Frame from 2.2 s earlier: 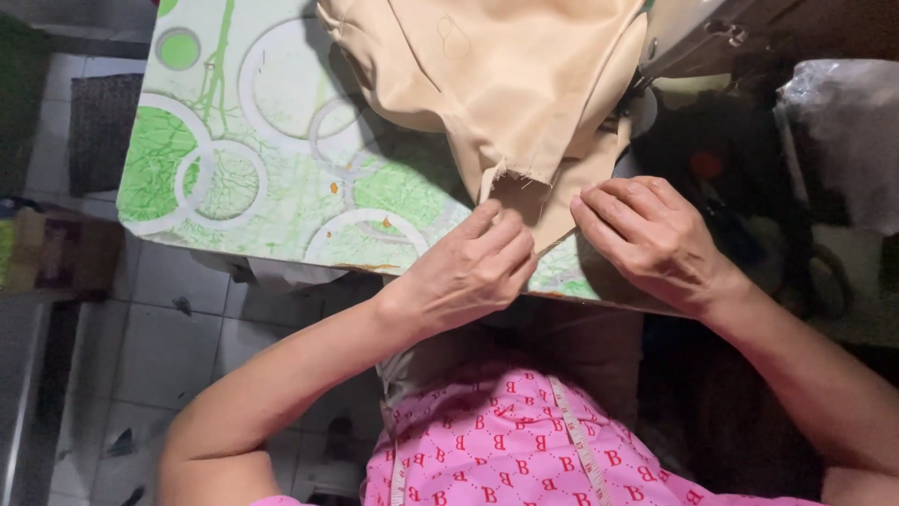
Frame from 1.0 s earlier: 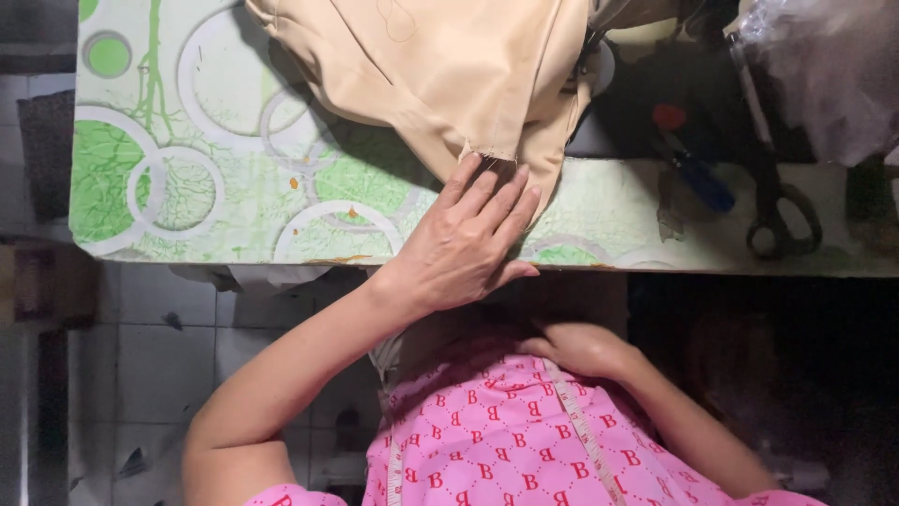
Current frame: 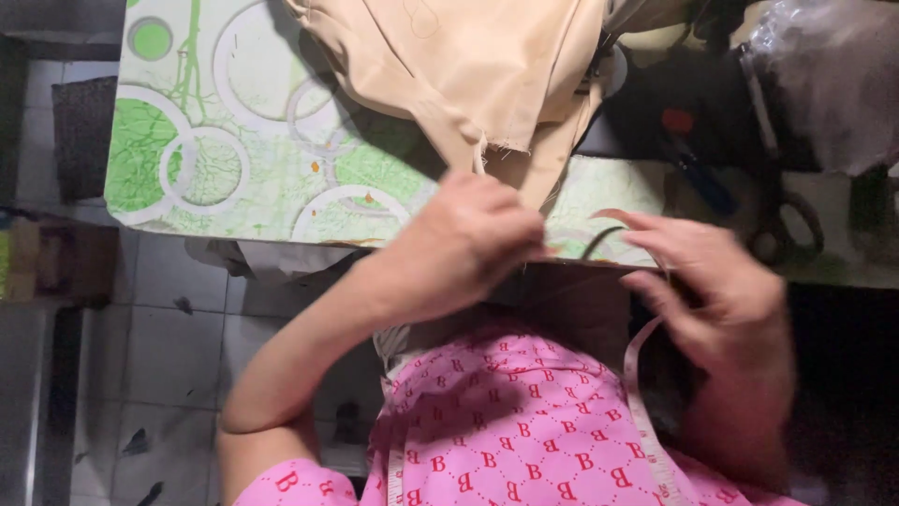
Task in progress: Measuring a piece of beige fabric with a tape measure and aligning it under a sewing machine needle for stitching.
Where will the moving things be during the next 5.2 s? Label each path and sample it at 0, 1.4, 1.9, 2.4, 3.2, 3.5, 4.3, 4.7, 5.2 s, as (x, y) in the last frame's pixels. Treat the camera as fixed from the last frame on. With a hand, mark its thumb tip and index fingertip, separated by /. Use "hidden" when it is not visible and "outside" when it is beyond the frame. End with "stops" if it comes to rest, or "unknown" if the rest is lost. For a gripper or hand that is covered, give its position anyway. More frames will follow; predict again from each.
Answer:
beige fabric garment: (464, 73) (458, 56) (462, 59) (464, 62) (467, 62) (468, 63) (464, 62) (443, 51) (458, 61)
pink and white tape measure: (635, 344) (619, 289) (595, 323) (595, 321) (595, 311) (598, 312) (579, 289) (564, 297) (553, 292)
left hand: (546, 246)/(525, 243) (566, 268)/(562, 172) (576, 277)/(545, 182) (580, 259)/(547, 174) (579, 257)/(547, 173) (583, 255)/(549, 172) (586, 261)/(543, 172) (577, 257)/(535, 201) (579, 263)/(539, 193)
right hand: (628, 277)/(626, 239) (615, 144)/(605, 133) (580, 188)/(566, 182) (578, 193)/(566, 183) (581, 195)/(574, 183) (579, 194)/(571, 182) (658, 129)/(659, 121) (484, 99)/(482, 100) (549, 129)/(525, 143)

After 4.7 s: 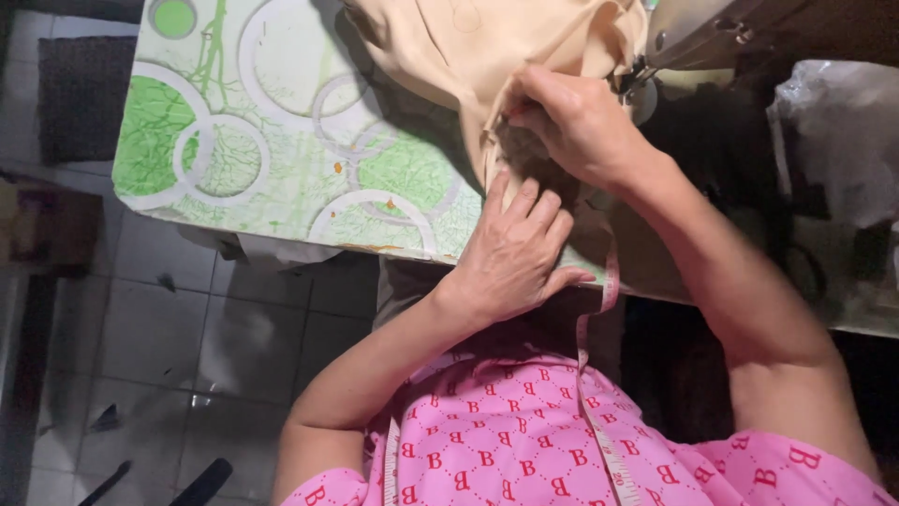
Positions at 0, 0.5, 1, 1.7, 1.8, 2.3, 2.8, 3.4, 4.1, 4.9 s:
beige fabric garment: (485, 59) (501, 71) (498, 75) (500, 82) (500, 80) (500, 87) (501, 76) (501, 67) (507, 71) (495, 93)
pink and white tape measure: (586, 320) (577, 317) (576, 314) (577, 316) (578, 315) (598, 334) (559, 319) (623, 341) (588, 323) (567, 356)
left hand: (593, 277)/(557, 218) (593, 283)/(560, 210) (591, 277)/(553, 226) (591, 278)/(563, 192) (589, 279)/(561, 193) (498, 198)/(511, 197) (524, 178)/(504, 188) (567, 210)/(556, 206) (555, 205)/(552, 204) (556, 269)/(549, 220)
right hand: (516, 110)/(515, 111) (579, 147)/(555, 159) (543, 146)/(543, 164) (618, 138)/(607, 135) (660, 214)/(614, 176) (640, 198)/(626, 192) (561, 184)/(549, 173) (620, 147)/(606, 141) (645, 197)/(624, 191) (586, 246)/(575, 241)

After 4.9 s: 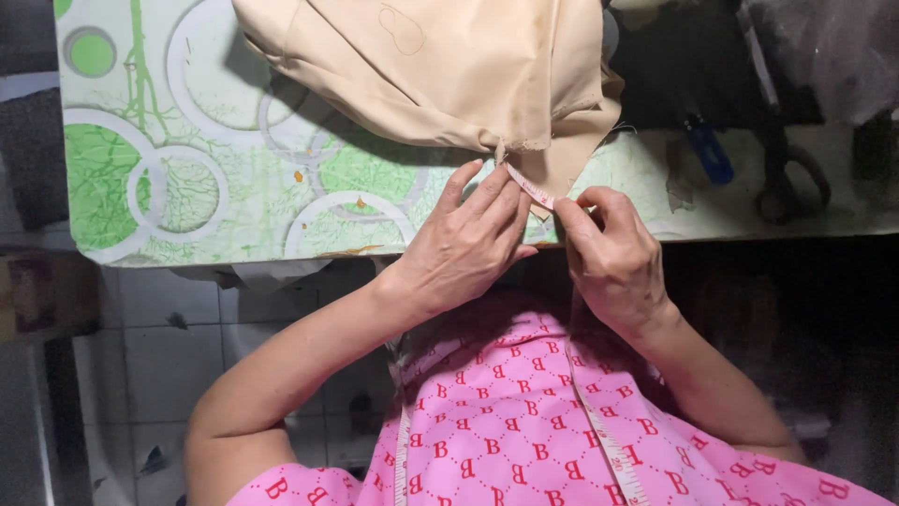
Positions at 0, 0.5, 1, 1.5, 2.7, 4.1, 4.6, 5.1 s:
beige fabric garment: (442, 70) (443, 75) (441, 80) (440, 84) (443, 85) (437, 76) (436, 74) (444, 47)
pink and white tape measure: (573, 330) (570, 343) (568, 344) (571, 352) (569, 337) (565, 322) (569, 334) (605, 388)
left hand: (545, 244)/(528, 194) (548, 250)/(526, 200) (552, 264)/(532, 195) (552, 265)/(532, 198) (550, 270)/(529, 202) (548, 262)/(526, 206) (539, 246)/(513, 196) (566, 229)/(568, 143)
right hand: (573, 211)/(561, 209) (576, 228)/(563, 217) (576, 234)/(558, 219) (572, 241)/(555, 223) (581, 205)/(564, 187) (534, 150)/(526, 161) (716, 94)/(713, 72) (594, 167)/(561, 148)

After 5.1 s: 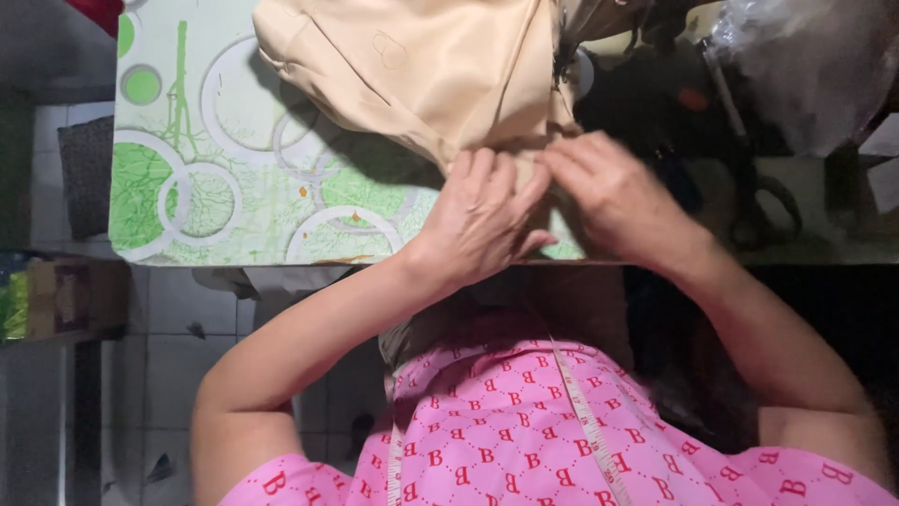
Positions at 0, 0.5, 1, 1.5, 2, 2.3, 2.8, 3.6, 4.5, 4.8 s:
beige fabric garment: (433, 73) (427, 76) (429, 73) (427, 79) (429, 88) (433, 92) (435, 97) (430, 94) (425, 91) (420, 84)
left hand: (546, 238)/(543, 157) (505, 210)/(510, 188) (456, 184)/(454, 172) (493, 209)/(491, 219) (485, 197)/(492, 192) (499, 207)/(485, 202) (495, 214)/(494, 211) (466, 195)/(471, 196) (457, 192)/(470, 197) (470, 209)/(472, 192)
right hand: (567, 180)/(536, 162) (557, 144)/(524, 135) (556, 148)/(535, 121) (550, 154)/(539, 151) (538, 163)/(529, 160) (540, 163)/(530, 163) (532, 172)/(526, 167) (521, 148)/(529, 154) (513, 130)/(526, 143) (511, 152)/(508, 150)

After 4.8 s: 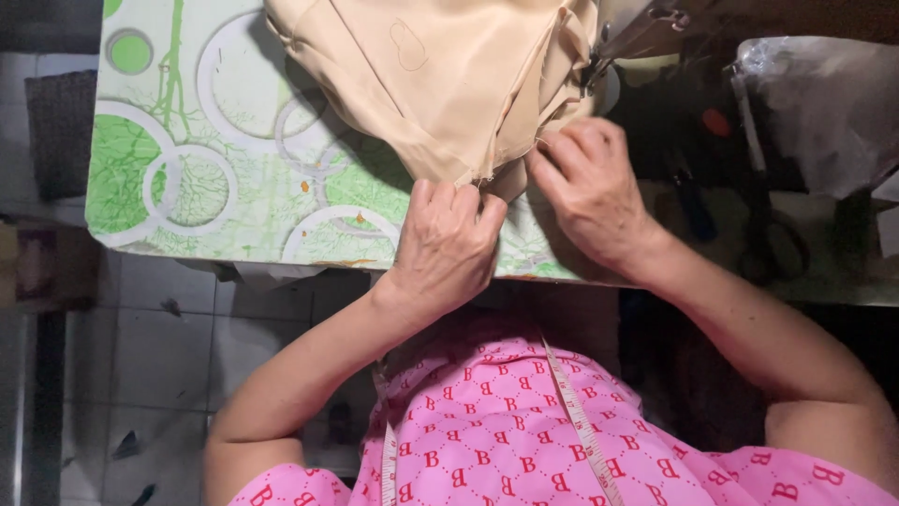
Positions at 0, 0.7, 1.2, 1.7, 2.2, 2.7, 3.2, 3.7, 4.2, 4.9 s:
beige fabric garment: (442, 82) (448, 108) (454, 101) (467, 95) (461, 84) (446, 83) stops
left hand: (484, 218)/(488, 201) (574, 257)/(581, 243) (585, 256)/(579, 257) (602, 270)/(596, 238) (575, 191)/(553, 172) (582, 190)/(570, 161) (587, 182)/(594, 145) stops
right hand: (532, 163)/(528, 159) (599, 209)/(573, 185) (634, 177)/(581, 145) (580, 270)/(590, 254) (585, 257)/(573, 241) (588, 259)/(574, 236) (596, 253)/(576, 230) stops

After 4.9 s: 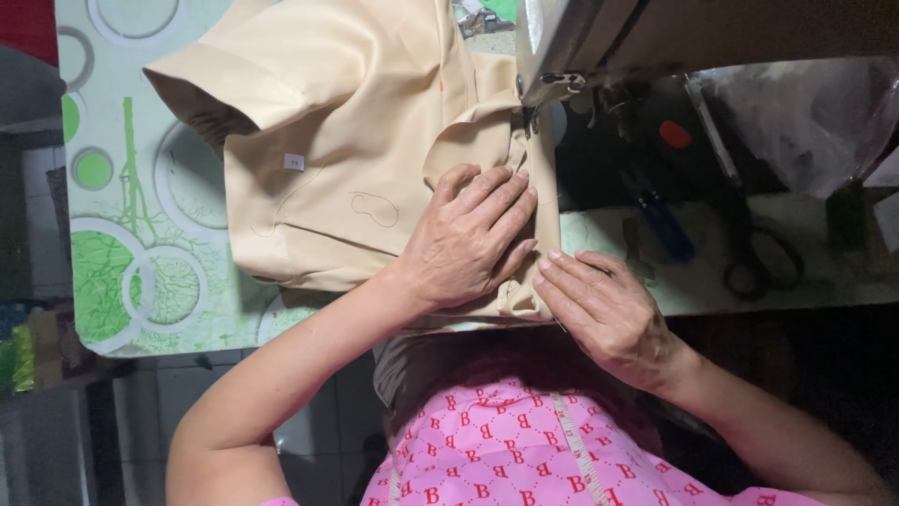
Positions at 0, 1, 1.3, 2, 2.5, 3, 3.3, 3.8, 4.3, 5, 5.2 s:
beige fabric garment: (374, 162) (364, 124) (363, 104) (355, 71) (367, 75) (377, 56) stops
left hand: (535, 239)/(537, 193) (529, 184)/(517, 159) (517, 157)/(517, 141) (510, 148)/(507, 140) (650, 109)/(667, 83) (678, 101)/(632, 144) (620, 132)/(614, 151) (540, 160)/(558, 126) (564, 147)/(571, 149) (698, 75)/(657, 99) (683, 85)/(634, 110)
right hand: (549, 309)/(532, 284) (549, 257)/(528, 238) (547, 241)/(527, 219) (549, 205)/(522, 189) (557, 211)/(531, 205) (563, 204)/(532, 178) (545, 199)/(528, 184) (542, 197)/(527, 183) (539, 200)/(532, 190) (547, 201)/(531, 185) (555, 203)/(538, 188)

